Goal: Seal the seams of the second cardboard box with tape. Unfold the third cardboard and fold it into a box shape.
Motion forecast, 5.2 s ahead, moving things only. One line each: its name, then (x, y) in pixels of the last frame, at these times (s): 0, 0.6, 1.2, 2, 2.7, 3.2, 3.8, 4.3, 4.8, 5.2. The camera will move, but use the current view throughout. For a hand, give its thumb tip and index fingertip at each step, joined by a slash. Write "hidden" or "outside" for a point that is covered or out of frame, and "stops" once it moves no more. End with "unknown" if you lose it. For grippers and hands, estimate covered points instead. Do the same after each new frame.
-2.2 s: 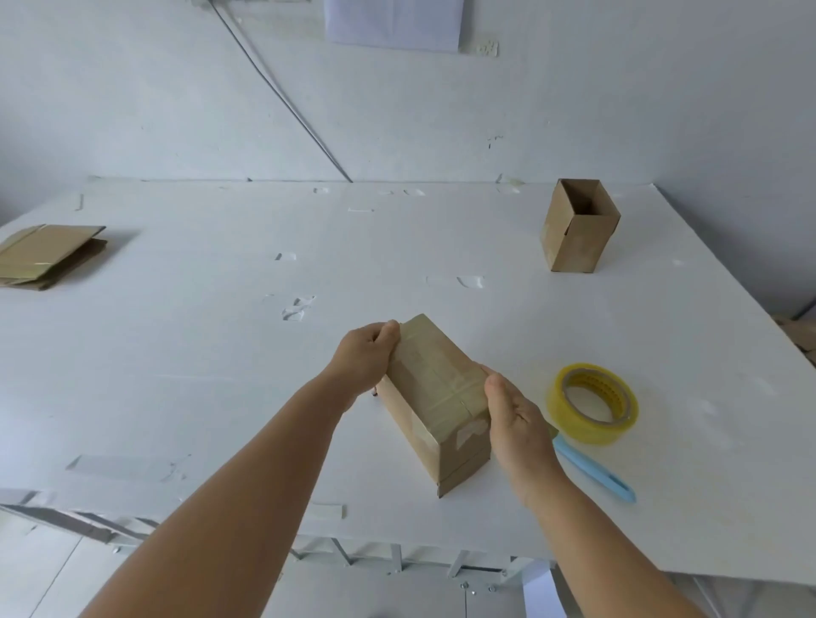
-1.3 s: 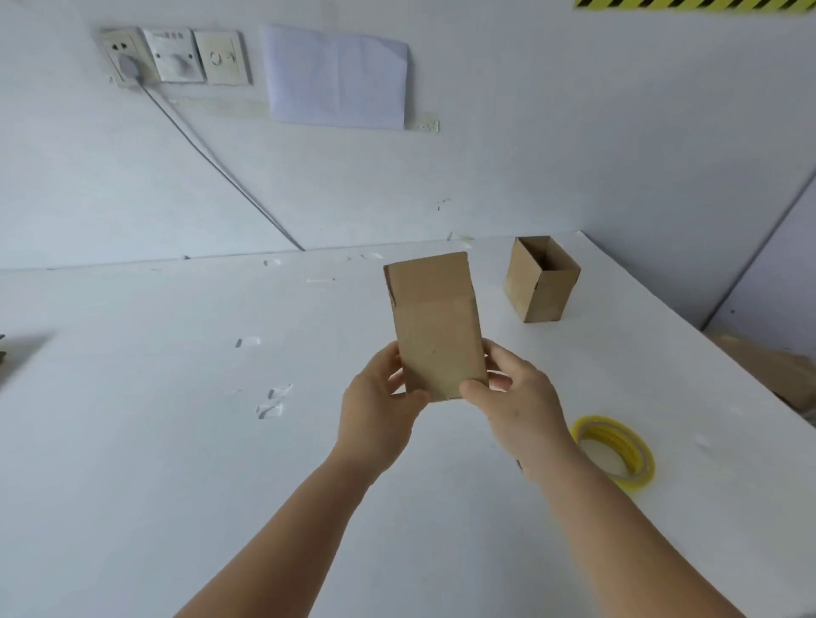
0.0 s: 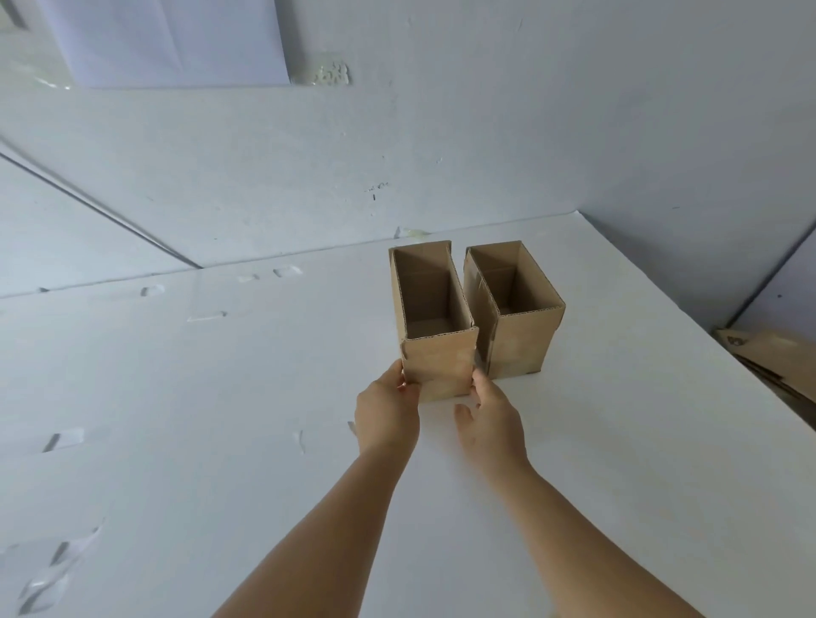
left hand: (406, 383)/(420, 382) (369, 476)/(362, 424) outside unknown
right hand: (459, 401)/(473, 363) (410, 474)/(424, 421) outside outside outside outside outside outside unknown

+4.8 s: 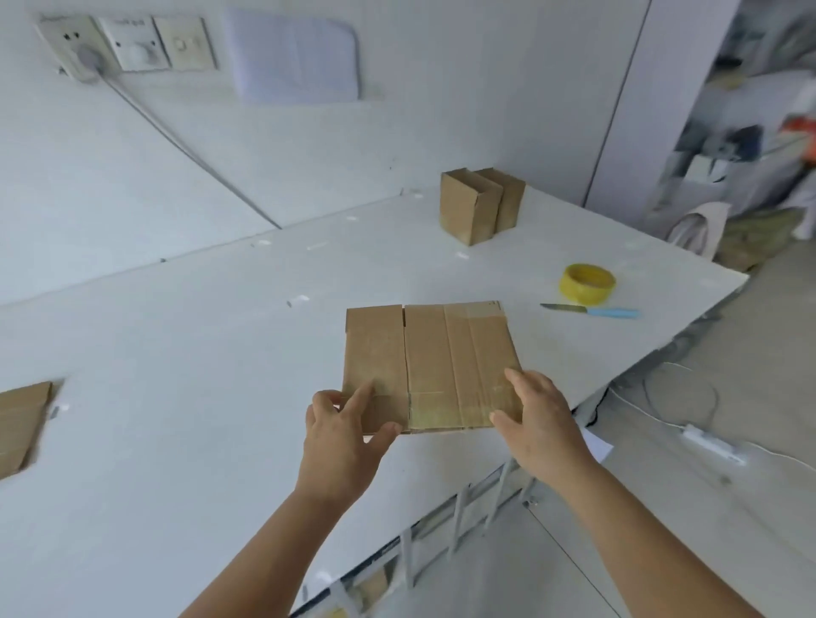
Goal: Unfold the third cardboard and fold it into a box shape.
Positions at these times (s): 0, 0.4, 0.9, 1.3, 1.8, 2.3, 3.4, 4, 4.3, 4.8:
foldable brown cardboard carton: (431, 367) (526, 313) (530, 256) (530, 245) (546, 247) (545, 255) (539, 262) (545, 263) (541, 265) (548, 263)
left hand: (397, 419)/(373, 376) (494, 345)/(476, 315) (506, 274)/(486, 260) (506, 249)/(483, 243) (535, 263)/(517, 251) (521, 271)/(515, 253) (508, 271)/(477, 231) (544, 263)/(517, 241) (536, 271)/(524, 240) (541, 262)/(525, 238)
right hand: (493, 405)/(507, 361) (581, 342)/(593, 313) (577, 263)/(581, 247) (566, 217)/(555, 221) (566, 216)/(548, 206) (561, 243)/(546, 217) (546, 251)/(536, 205) (547, 251)/(524, 241) (545, 270)/(528, 242) (582, 285)/(573, 270)

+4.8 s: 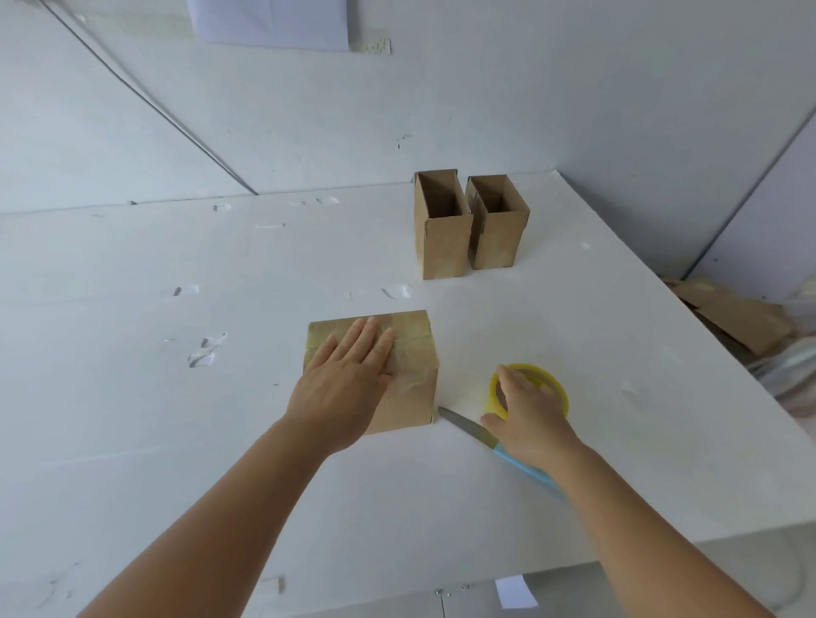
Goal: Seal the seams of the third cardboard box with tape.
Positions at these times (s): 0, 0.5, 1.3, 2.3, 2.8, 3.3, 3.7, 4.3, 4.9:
yellow tape roll: (528, 396) (531, 389) (392, 281) (370, 279) (363, 274) (365, 288) (356, 286) (370, 294) (365, 300)
left hand: (386, 363)/(387, 315) (392, 362)/(390, 316) (370, 340)/(352, 293) (335, 304)/(348, 310) (337, 296)/(334, 315) (312, 312)/(305, 321) (312, 311)/(302, 310) (294, 331)/(302, 335) (275, 338)/(276, 343)
right hand: (484, 409)/(498, 374) (529, 403)/(512, 386) (390, 302)/(387, 288) (373, 302)/(375, 288) (355, 303)/(360, 293) (388, 295)/(411, 261) (381, 300)/(396, 245) (395, 289)/(399, 262) (393, 296)/(395, 259)

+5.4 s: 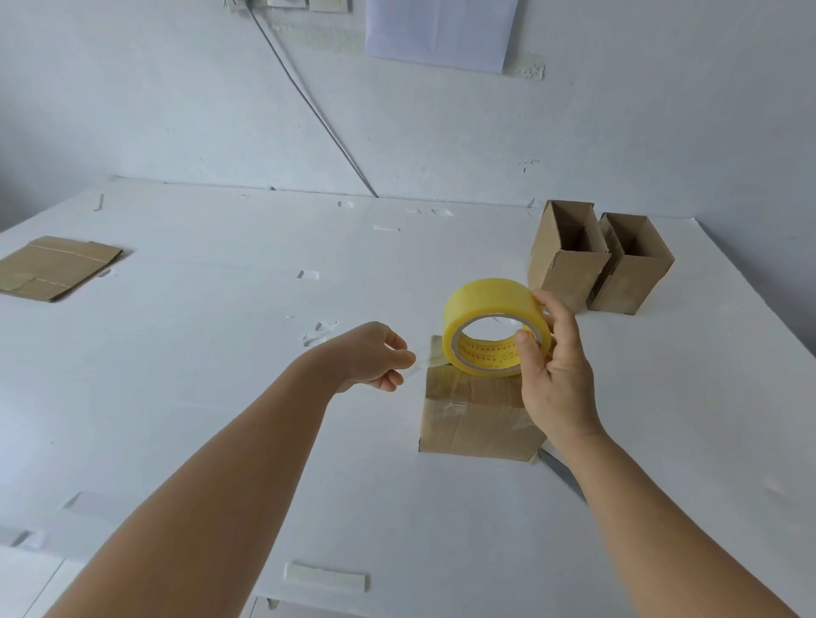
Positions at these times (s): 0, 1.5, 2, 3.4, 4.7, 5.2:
foldable brown cardboard carton: (479, 408) (482, 409) (491, 401) (498, 401) (436, 433) (441, 440)
yellow tape roll: (497, 327) (492, 325) (571, 337) (621, 408) (572, 416) (569, 408)
left hand: (407, 357)/(406, 357) (490, 412)/(460, 312) (484, 411)/(460, 315) (496, 415)/(479, 319) (536, 386)/(515, 363) (549, 396)/(559, 397)
right hand: (521, 331)/(532, 291) (506, 335)/(526, 286) (587, 338)/(588, 285) (600, 389)/(588, 361) (559, 369)/(543, 379) (564, 364)/(559, 366)

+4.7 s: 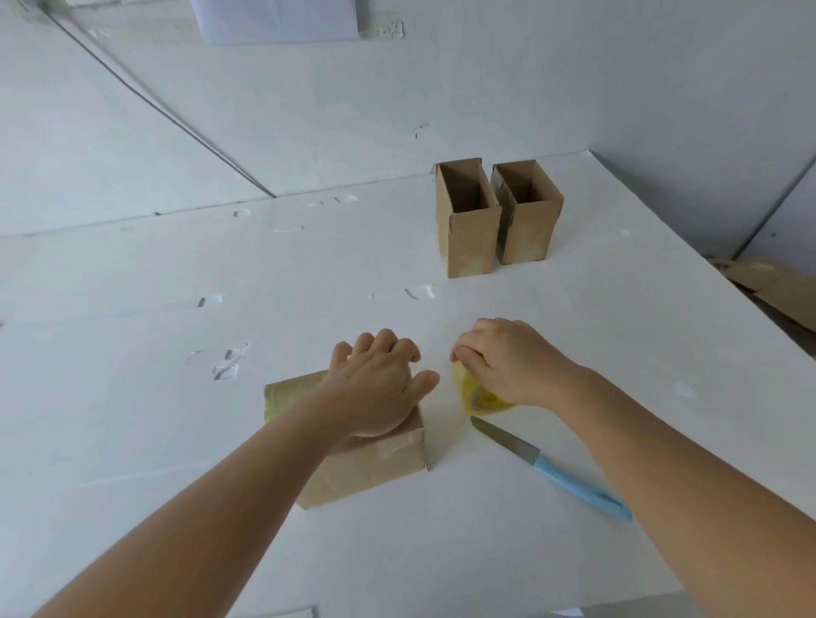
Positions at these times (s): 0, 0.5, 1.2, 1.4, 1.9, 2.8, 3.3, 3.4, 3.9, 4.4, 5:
foldable brown cardboard carton: (354, 441) (366, 445) (366, 445) (366, 445) (366, 445) (366, 445) (369, 447) (371, 447) (358, 432) (364, 431) (376, 440)
yellow tape roll: (483, 385) (476, 379) (494, 351) (498, 352) (499, 349) (501, 336) (496, 336) (490, 324) (383, 276) (359, 307) (358, 328)
knife with blue handle: (544, 465) (544, 465) (531, 450) (545, 458) (512, 431) (519, 449) (514, 455) stops
left hand: (437, 368)/(420, 346) (456, 372)/(468, 369) (456, 367)/(466, 356) (461, 365)/(472, 356) (462, 363)/(472, 353) (467, 348)/(475, 343) (469, 354)/(471, 344) (469, 343)/(468, 333) (368, 310)/(370, 303) (343, 335)/(345, 326) (343, 351)/(359, 347)
right hand: (460, 342)/(451, 355) (460, 338)/(458, 340) (514, 437)/(522, 412) (540, 448)/(529, 441) (507, 412)/(526, 435) (505, 426)/(506, 443) (427, 371)/(416, 393) (422, 377)/(415, 400) (419, 381)/(418, 402) (425, 387)/(436, 396) (404, 360)/(372, 348)

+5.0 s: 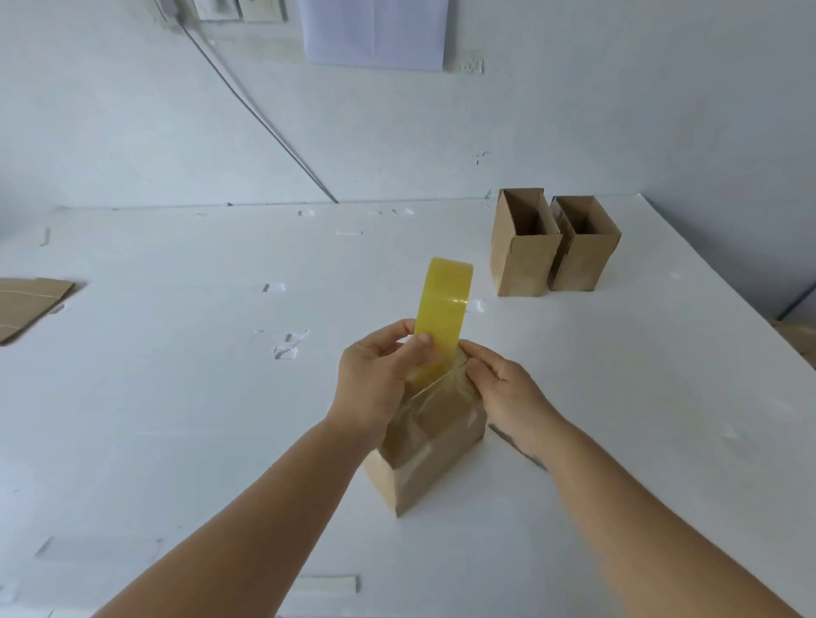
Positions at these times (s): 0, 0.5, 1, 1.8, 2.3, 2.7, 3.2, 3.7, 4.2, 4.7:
foldable brown cardboard carton: (427, 431) (427, 430) (427, 430) (427, 430) (427, 430) (427, 430) (427, 430) (427, 430) (418, 431) (430, 461)
yellow tape roll: (441, 319) (474, 298) (509, 320) (560, 364) (552, 393) (555, 387) (541, 402) (525, 405) (518, 401) (494, 380)
left hand: (426, 337)/(439, 336) (438, 324)/(454, 318) (448, 351)/(441, 353) (408, 323)/(409, 329) (402, 331)/(400, 333) (403, 335)/(403, 337) (408, 345)/(409, 347) (423, 351)/(402, 360) (451, 351)/(459, 316) (453, 355)/(437, 370)
right hand: (470, 356)/(443, 342) (498, 291)/(475, 278) (518, 332)/(532, 279) (543, 322)/(555, 327) (520, 349)/(542, 361) (523, 349)/(543, 354) (516, 366)/(532, 374) (509, 375)/(521, 381) (501, 370)/(513, 375) (468, 345)/(476, 358)

